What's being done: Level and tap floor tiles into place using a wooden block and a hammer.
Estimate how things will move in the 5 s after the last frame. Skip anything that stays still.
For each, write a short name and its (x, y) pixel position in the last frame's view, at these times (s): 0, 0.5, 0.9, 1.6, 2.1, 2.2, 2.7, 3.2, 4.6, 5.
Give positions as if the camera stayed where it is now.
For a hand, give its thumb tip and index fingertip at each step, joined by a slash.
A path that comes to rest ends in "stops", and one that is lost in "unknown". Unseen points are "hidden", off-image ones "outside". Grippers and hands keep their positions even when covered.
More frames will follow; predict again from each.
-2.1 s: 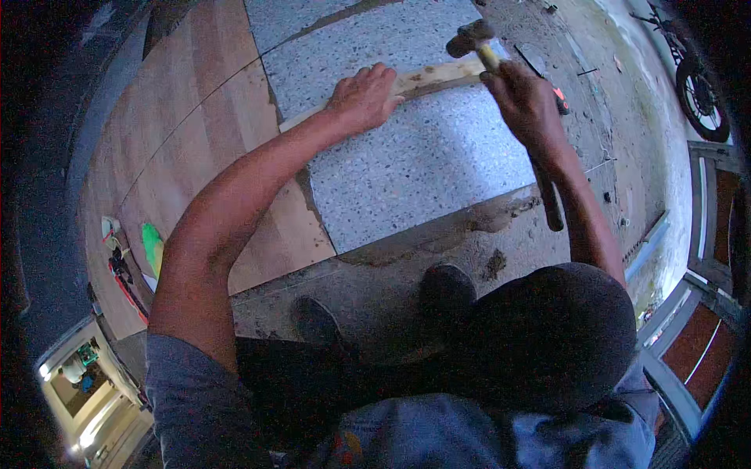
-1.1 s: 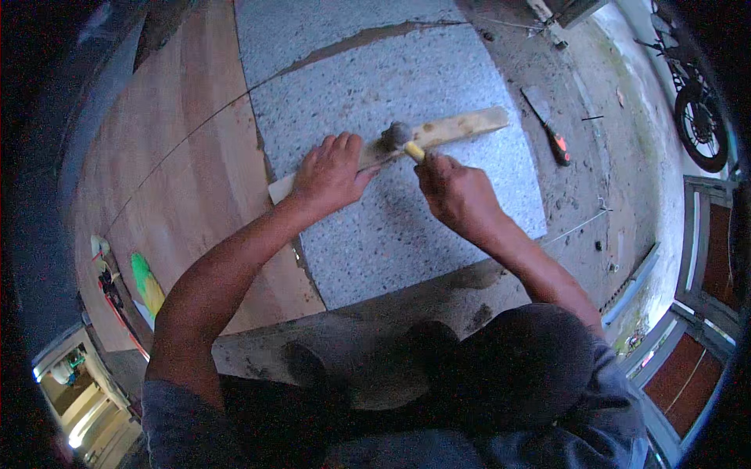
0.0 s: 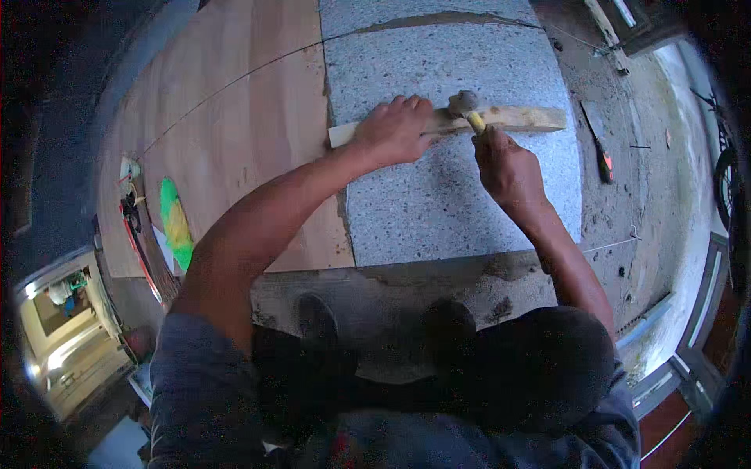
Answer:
hammer with yellow and black handle: (479, 124) (485, 122) (475, 114) (538, 231) (503, 100) (503, 92) (480, 73) (467, 79) (548, 227) (549, 230)
long wooden block: (446, 121) (449, 121) (456, 121) (544, 128) (455, 101) (453, 89) (447, 79) (444, 81) (544, 86) (474, 121)
left hand: (435, 139)/(421, 110) (443, 135)/(427, 111) (447, 132)/(433, 121) (452, 138)/(430, 122) (441, 119)/(427, 92) (441, 110)/(426, 82) (436, 96)/(423, 71) (436, 98)/(421, 77) (435, 95)/(420, 73) (441, 128)/(419, 108)
right hand: (479, 145)/(490, 144) (484, 143)/(493, 142) (477, 137)/(482, 137) (477, 123)/(487, 128) (497, 115)/(506, 117) (498, 108)/(507, 109) (477, 87)/(485, 87) (466, 96)/(473, 88) (507, 105)/(512, 110) (497, 134)/(504, 128)

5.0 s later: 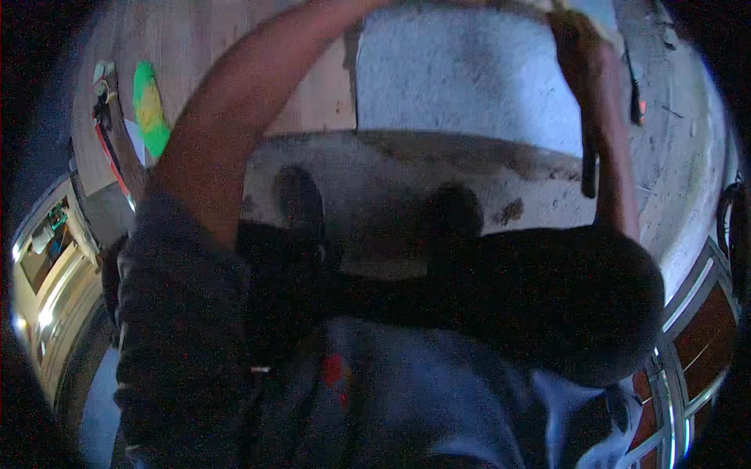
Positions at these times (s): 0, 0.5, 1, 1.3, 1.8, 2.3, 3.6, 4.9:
hammer with yellow and black handle: (587, 135) (539, 10) (540, 4) (545, 4) outside hidden (266, 71) (266, 71)
long wooden block: (522, 5) (492, 4) (492, 4) (492, 4) outside (199, 83) stops
left hand: (482, 1)/outside (474, 10)/outside (473, 14)/outside (475, 14)/outside outside (205, 50)/(215, 46) outside outside
right hand: (551, 20)/(558, 19) (532, 26)/(543, 29) (529, 19)/(539, 20) (537, 20)/(544, 21) outside (300, 33)/(297, 29) (619, 85)/(618, 93) (607, 110)/(606, 121)

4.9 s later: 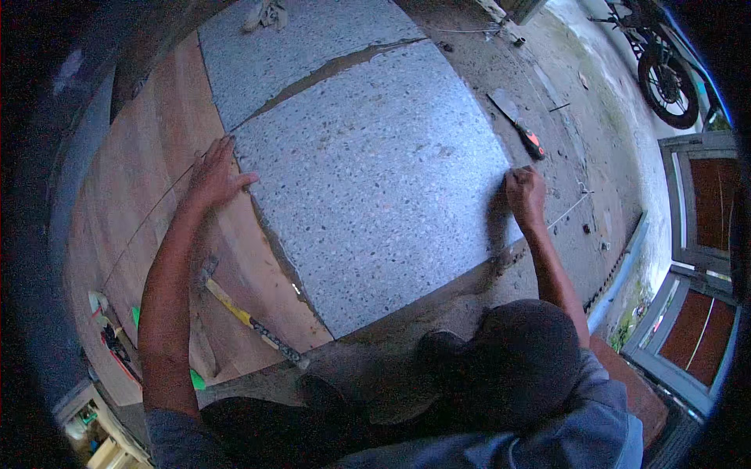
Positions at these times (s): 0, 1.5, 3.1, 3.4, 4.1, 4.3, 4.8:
right hand: (509, 174)/(514, 182) (412, 57)/(423, 36) (511, 129)/(509, 125) (510, 126)/(507, 122) (513, 110)/(510, 109) (509, 110)/(509, 110) (502, 123)/(503, 122)

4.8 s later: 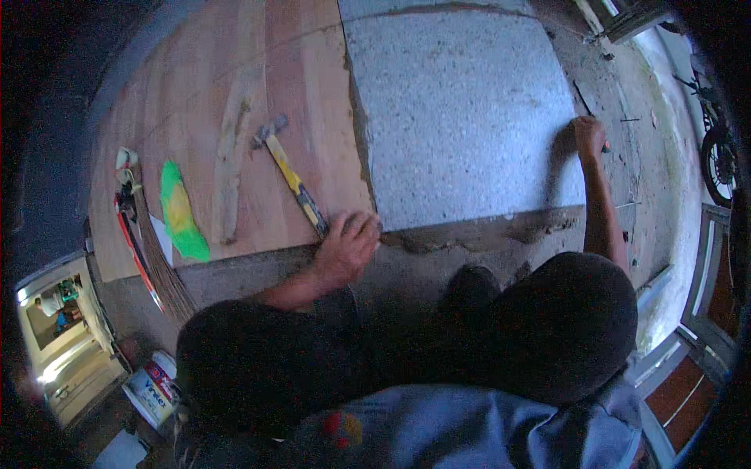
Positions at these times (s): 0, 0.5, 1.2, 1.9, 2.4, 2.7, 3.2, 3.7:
left hand: (373, 247)/(376, 228) (371, 249)/(374, 229) (365, 250)/(371, 229) (354, 240)/(357, 218) (327, 225)/(323, 198) (322, 203)/(286, 177) (295, 198)/(273, 171) (200, 282)/(195, 256)
right hand: (577, 117)/(578, 118) (571, 121)/(573, 124) (568, 117)/(570, 123) (580, 114)/(581, 116) (551, 106)/(556, 98) (533, 112)/(537, 105) (547, 105)/(547, 96) (579, 291)/(581, 289)

